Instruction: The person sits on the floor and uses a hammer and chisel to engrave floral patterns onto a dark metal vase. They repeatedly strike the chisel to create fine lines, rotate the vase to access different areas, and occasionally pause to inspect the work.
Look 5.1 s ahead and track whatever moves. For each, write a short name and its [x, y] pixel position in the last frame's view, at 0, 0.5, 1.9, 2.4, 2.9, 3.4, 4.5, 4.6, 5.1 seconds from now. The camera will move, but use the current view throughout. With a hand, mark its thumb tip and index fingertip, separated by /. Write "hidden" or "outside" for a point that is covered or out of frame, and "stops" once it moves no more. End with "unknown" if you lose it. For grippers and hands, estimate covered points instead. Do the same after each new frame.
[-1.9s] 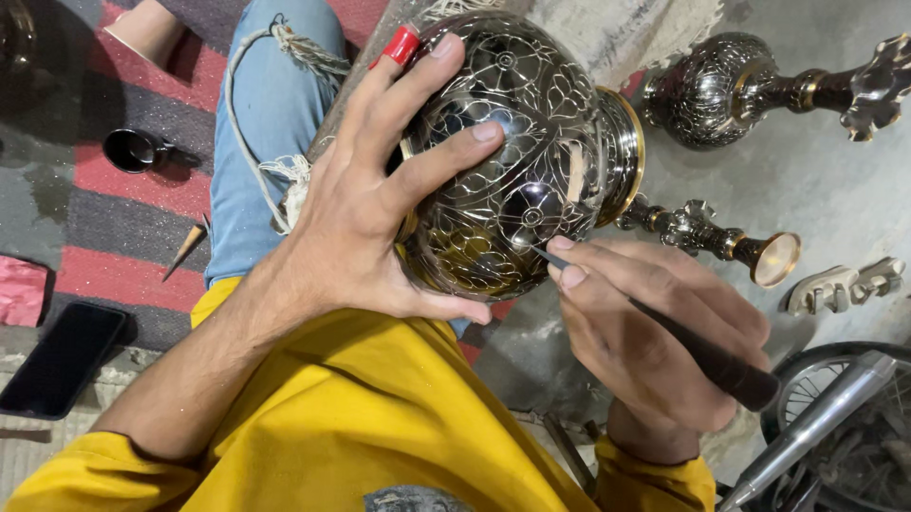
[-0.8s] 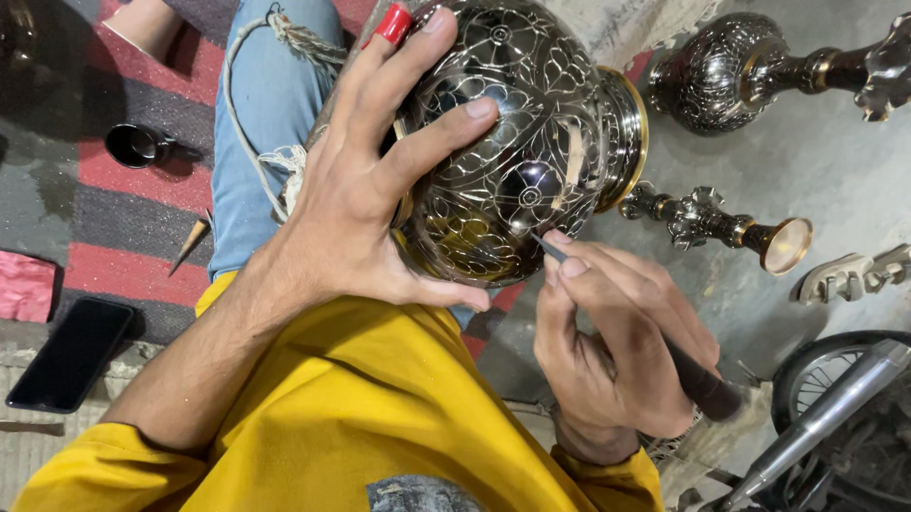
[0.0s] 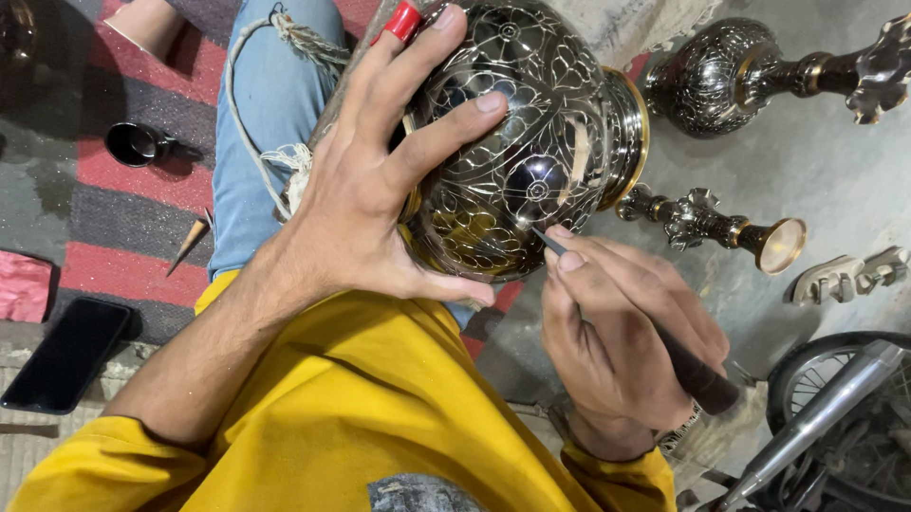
round dark metal vase with floral engraving: [515, 139] [518, 142] [534, 143] [556, 142] [557, 144] [556, 146] [557, 154] stops
engraving chisel with dark handle: [636, 314] [652, 311] [614, 271] [603, 289] [600, 304] [604, 304] [624, 307] stops
left hand: [493, 296]/[494, 107] [489, 307]/[502, 98] [483, 287]/[516, 123] [522, 271]/[572, 128] [530, 270]/[568, 131] [526, 272]/[565, 130] [523, 276]/[561, 133] stops
right hand: [568, 238]/[569, 248] [552, 261]/[563, 259] [585, 242]/[629, 245] [565, 258]/[600, 267] [558, 263]/[591, 263] [568, 257]/[609, 262] [569, 252]/[602, 252] [569, 255]/[601, 258] [568, 248]/[593, 253]

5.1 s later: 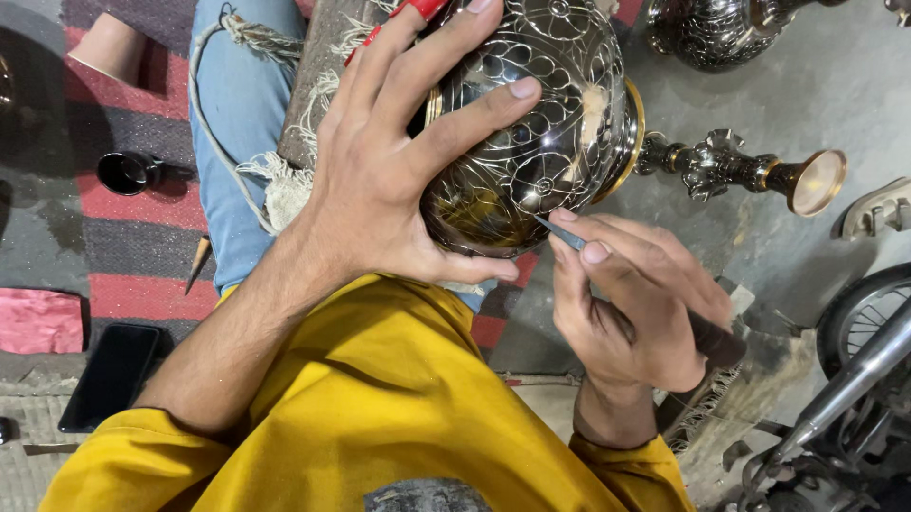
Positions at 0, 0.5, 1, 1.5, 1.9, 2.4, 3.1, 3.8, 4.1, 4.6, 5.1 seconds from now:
engraving chisel with dark handle: [636, 286] [648, 284] [616, 297] [615, 300] [611, 300] [635, 271] [634, 241] [636, 255] [634, 261] [657, 235] [689, 218]
left hand: [512, 265]/[525, 95] [511, 262]/[523, 93] [506, 257]/[519, 91] [504, 254]/[517, 92] [503, 255]/[517, 91] [508, 259]/[513, 92] [499, 275]/[483, 124] [500, 281]/[482, 128] [496, 279]/[484, 127] [497, 278]/[487, 128] [502, 283]/[492, 128]
right hand: [560, 228]/[585, 232] [561, 225]/[579, 231] [548, 239]/[587, 248] [548, 235]/[582, 257] [547, 229]/[571, 247] [566, 226]/[606, 238] [589, 200]/[639, 214] [584, 211]/[632, 221] [584, 207]/[631, 217] [607, 198]/[659, 206] [569, 162]/[613, 137]

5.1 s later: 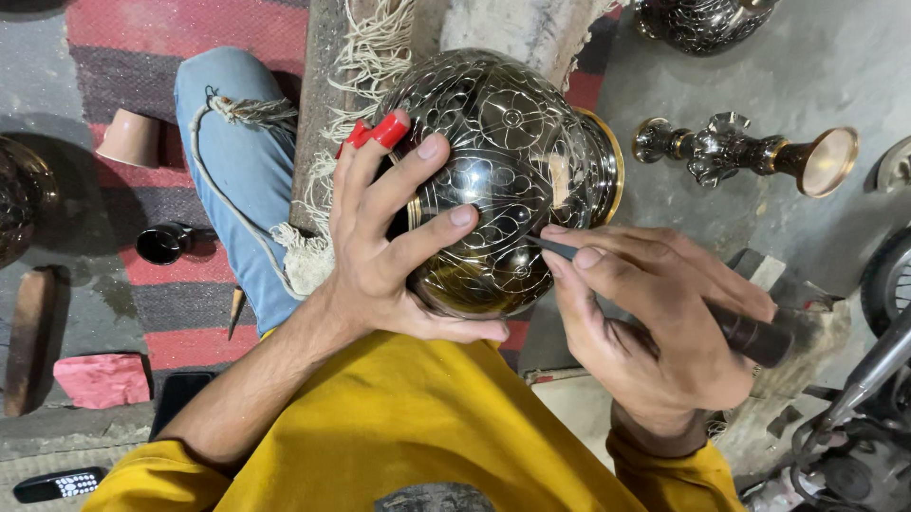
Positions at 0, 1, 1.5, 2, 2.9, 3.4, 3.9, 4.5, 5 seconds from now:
round dark metal vase with floral engraving: [498, 181] [501, 182] [499, 183] [500, 182] [498, 182] [497, 184] [492, 178] [504, 187] [520, 194]
engraving chisel with dark handle: [658, 294] [670, 280] [679, 277] [666, 290] [677, 277] [661, 237] [663, 192] [680, 177] [723, 195]
left hand: [507, 331]/[472, 212] [505, 326]/[469, 212] [505, 324]/[469, 208] [505, 326]/[469, 210] [507, 325]/[469, 206] [431, 280]/[406, 170] [417, 225]/[377, 121] [419, 275]/[527, 71] [490, 330]/[535, 176]
right hand: [546, 237]/[577, 231] [563, 238]/[587, 248] [570, 236]/[605, 244] [570, 226]/[606, 242] [574, 238]/[615, 248] [620, 222]/[659, 218] [614, 188]/[650, 177] [630, 162]/[667, 149] [651, 174]/[702, 174]

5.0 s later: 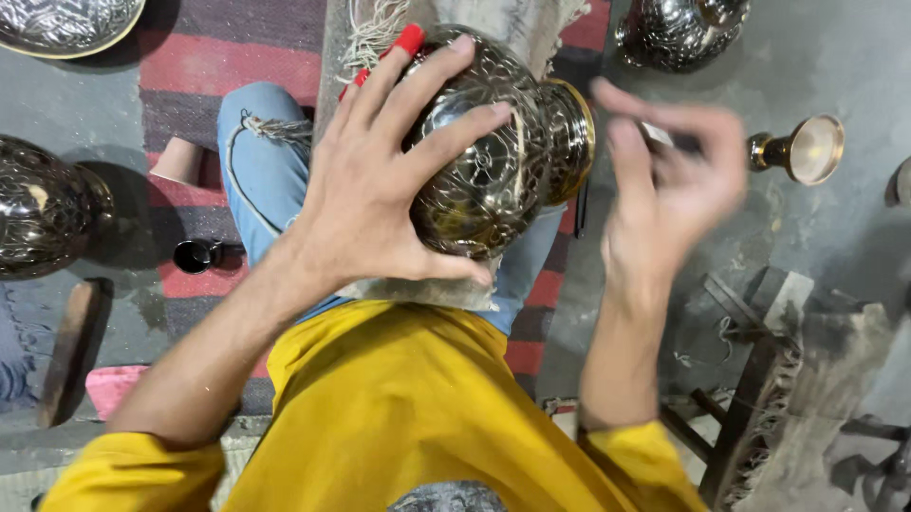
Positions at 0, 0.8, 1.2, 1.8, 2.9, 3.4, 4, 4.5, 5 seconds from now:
engraving chisel with dark handle: [669, 138] [559, 238] [577, 244] [565, 245] [599, 226] [594, 227] [604, 222] [588, 237] [584, 236]
left hand: [474, 281]/[494, 117] [489, 273]/[449, 148] [483, 273]/[451, 152] [484, 277]/[448, 156] [483, 275]/[444, 153] stops
right hand: [606, 129]/[647, 121] [529, 216]/[566, 217] [523, 222]/[557, 221] [530, 220]/[570, 214] [525, 203]/[553, 205] [518, 199]/[540, 202] [524, 200]/[539, 200] [518, 203]/[536, 208] [511, 199]/[530, 205]

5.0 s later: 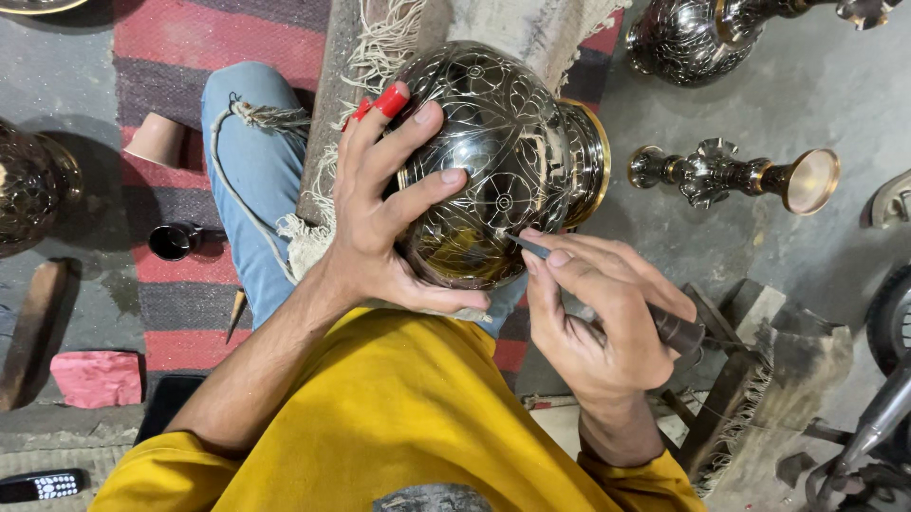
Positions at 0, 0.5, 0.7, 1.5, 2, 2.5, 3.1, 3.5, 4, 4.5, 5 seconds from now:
engraving chisel with dark handle: [605, 287] [617, 262] [629, 230] [625, 233] [627, 233] [648, 202] [631, 181] [641, 167] [642, 167] stops
right hand: [529, 236]/[552, 251] [549, 235]/[586, 234] [563, 212]/[598, 209] [563, 203]/[595, 209] [561, 200]/[595, 196] [568, 189]/[604, 179] [539, 183]/[560, 178] [536, 166]/[554, 160] [543, 171]/[567, 170] [555, 175]/[582, 161] [555, 174]/[576, 160]

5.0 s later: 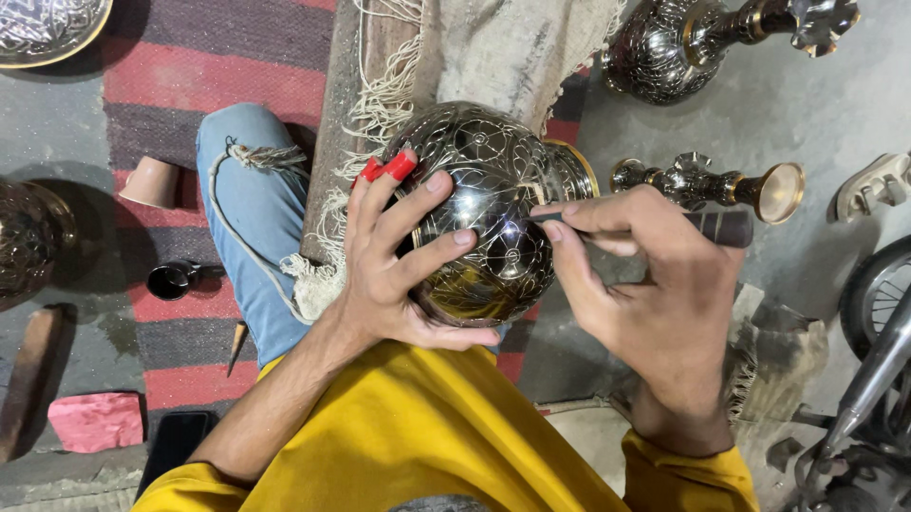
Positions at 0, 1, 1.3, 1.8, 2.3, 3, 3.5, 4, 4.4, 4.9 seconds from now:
engraving chisel with dark handle: [641, 223] [658, 232] [607, 239] [641, 217] [642, 227] [587, 335] [580, 350] [585, 351] [580, 348] [608, 329]
left hand: [496, 334]/[468, 236] [451, 321]/[430, 221] [420, 279]/[402, 196] [427, 275]/[384, 157] [466, 332]/[488, 163] [472, 323]/[460, 159] stops
right hand: [556, 224]/[575, 213] [612, 224]/[644, 214] [581, 240]/[603, 226] [609, 217]/[631, 200] [607, 226]/[634, 210] [528, 297]/[551, 308] [525, 299]/[542, 314] [532, 297]/[554, 317] [529, 302]/[547, 320] [539, 288]/[565, 306]

